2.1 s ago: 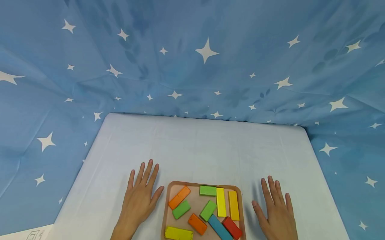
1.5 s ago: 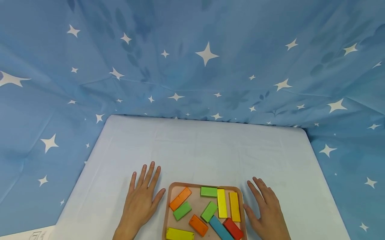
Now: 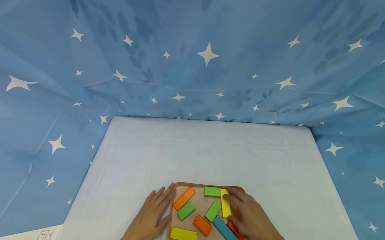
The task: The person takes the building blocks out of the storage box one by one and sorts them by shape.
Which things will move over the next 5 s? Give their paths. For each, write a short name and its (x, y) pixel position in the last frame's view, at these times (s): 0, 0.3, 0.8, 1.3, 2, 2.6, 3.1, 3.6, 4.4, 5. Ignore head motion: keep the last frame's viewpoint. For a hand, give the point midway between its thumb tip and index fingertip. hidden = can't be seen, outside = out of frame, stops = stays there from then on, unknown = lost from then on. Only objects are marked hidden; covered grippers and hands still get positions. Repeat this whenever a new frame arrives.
long bright yellow block: (226, 203) (226, 202) (225, 203) (225, 206) (228, 203) (214, 169) (190, 165) (180, 163) stops
right hand: (229, 209) (227, 209) (227, 211) (226, 215) (228, 213) (215, 177) (190, 169) (180, 167) stops

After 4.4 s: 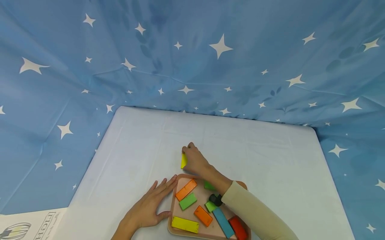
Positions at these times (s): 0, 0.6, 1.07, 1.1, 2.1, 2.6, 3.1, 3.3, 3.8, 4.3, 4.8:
long amber block: (240, 202) (240, 202) (240, 202) (240, 202) (240, 202) (238, 201) (235, 201) (234, 200) (229, 193) (209, 160) (196, 160)
right hand: (186, 161) (187, 159) (203, 161) (205, 162) (239, 200) (240, 205) (238, 203) (236, 202) (228, 197) (208, 164) (196, 163)

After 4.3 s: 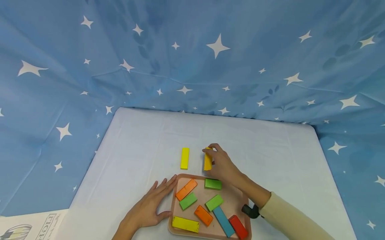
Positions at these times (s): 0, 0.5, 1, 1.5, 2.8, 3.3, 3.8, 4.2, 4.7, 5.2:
long amber block: (208, 159) (196, 160) stops
long orange block: (186, 189) (186, 189) (186, 189) (186, 189) (182, 192) (185, 189) (183, 188) (186, 189) (208, 168) (209, 160)
right hand: (207, 163) (196, 163) (195, 165) (195, 164) (182, 190) (182, 195) (182, 196) (185, 193) (206, 174) (210, 167)

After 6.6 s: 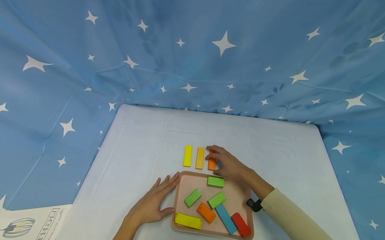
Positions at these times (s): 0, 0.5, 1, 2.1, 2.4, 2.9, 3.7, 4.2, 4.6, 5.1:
long blue block: (226, 219) (226, 219) (226, 219) (226, 221) (226, 221) (228, 210) (229, 162) (225, 160) stops
right hand: (213, 167) (223, 178) (229, 213) (225, 228) (224, 227) (228, 216) (228, 163) (224, 163) stops

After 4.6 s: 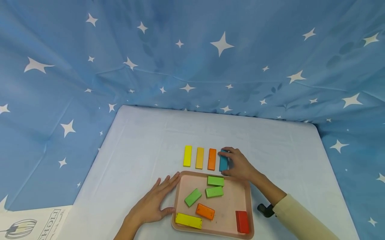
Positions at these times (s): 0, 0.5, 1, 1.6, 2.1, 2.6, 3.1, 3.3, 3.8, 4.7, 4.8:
long speckled yellow block: (189, 221) (189, 221) (189, 221) (189, 221) (189, 221) (189, 221) (188, 221) (188, 221) (187, 221) (200, 200) (206, 191)
right hand: (223, 163) (223, 164) (224, 163) (208, 174) (194, 210) (194, 225) (194, 232) (193, 232) (191, 232) (204, 209) (208, 199)

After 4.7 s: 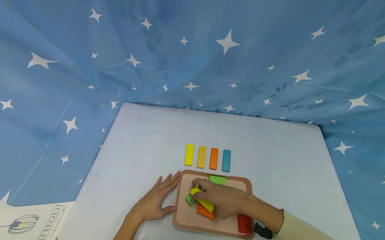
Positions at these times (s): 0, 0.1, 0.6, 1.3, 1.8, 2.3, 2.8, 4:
long speckled yellow block: (202, 199) (208, 191) (241, 155) (241, 161) stops
right hand: (206, 208) (210, 199) (241, 160) (242, 165) (242, 165) (242, 166) (242, 164) (217, 194)

